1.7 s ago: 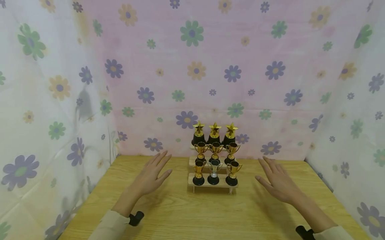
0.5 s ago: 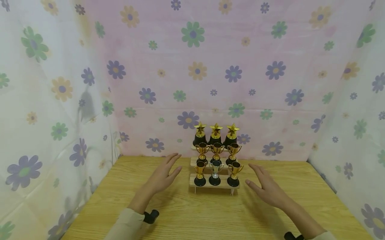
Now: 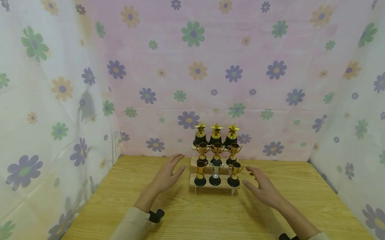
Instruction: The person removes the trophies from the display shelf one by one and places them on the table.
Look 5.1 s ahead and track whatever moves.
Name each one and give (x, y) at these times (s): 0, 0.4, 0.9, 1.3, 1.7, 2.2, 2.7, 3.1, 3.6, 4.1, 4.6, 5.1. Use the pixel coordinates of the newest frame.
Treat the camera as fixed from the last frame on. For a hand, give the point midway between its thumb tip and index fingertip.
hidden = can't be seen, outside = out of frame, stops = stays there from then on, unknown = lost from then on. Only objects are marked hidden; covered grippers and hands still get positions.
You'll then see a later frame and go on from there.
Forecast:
left hand: (181, 161) (183, 159) (187, 159) (190, 158) stops
right hand: (240, 173) (238, 175) (234, 176) (231, 176) (230, 177) (230, 178) (229, 178) (228, 178) (228, 178) stops

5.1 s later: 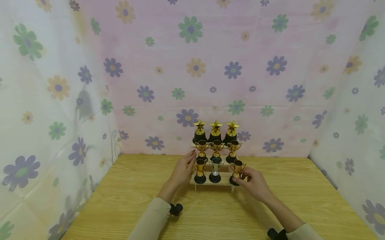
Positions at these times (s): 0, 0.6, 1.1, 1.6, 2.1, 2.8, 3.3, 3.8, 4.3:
small gold cup trophy: (236, 173) (240, 172) (245, 173) (250, 174) (257, 175) (261, 177) (259, 178) stops
right hand: (230, 178) (234, 176) (238, 177) (244, 178) (251, 179) (254, 180) (252, 181) stops

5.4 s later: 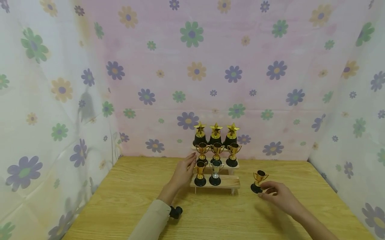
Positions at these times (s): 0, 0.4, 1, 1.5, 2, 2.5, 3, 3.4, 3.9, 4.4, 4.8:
small silver cup trophy: (215, 173) (215, 173) (215, 173) (215, 173) (215, 173) (215, 173) (215, 173) (216, 173) (217, 174) (220, 173) (223, 174)
right hand: (254, 190) (242, 188) (231, 184) (222, 178) (216, 178) (210, 178) (209, 178) (209, 179) (212, 179) (215, 179) (218, 179)

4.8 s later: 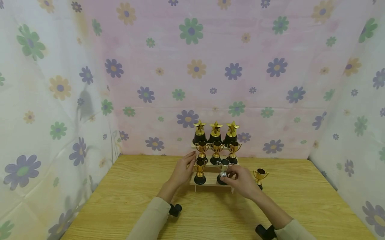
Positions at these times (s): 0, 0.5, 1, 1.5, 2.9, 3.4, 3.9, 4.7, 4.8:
small silver cup trophy: (223, 172) (229, 173) (236, 175) (244, 180) (253, 188) stops
right hand: (217, 178) (223, 179) (230, 180) (238, 185) (246, 192) (246, 194) (245, 196) (254, 197) (255, 198)

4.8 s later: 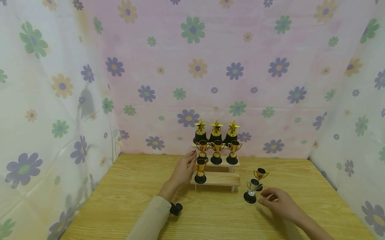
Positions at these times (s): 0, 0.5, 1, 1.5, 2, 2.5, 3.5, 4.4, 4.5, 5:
right hand: (255, 197) (251, 200) (240, 195) (223, 191) (212, 181) (203, 177) (195, 174) stops

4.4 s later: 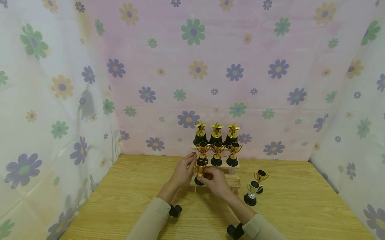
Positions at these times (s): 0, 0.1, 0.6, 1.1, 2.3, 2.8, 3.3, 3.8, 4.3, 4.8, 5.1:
small gold cup trophy: (200, 173) (200, 173) (203, 172) (205, 173) (219, 178) (227, 183) (235, 187) (248, 190) (265, 188) (273, 188) (276, 188)
right hand: (194, 175) (194, 175) (197, 176) (199, 177) (212, 182) (220, 186) (228, 190) (241, 192) (256, 191) (265, 191) (268, 191)

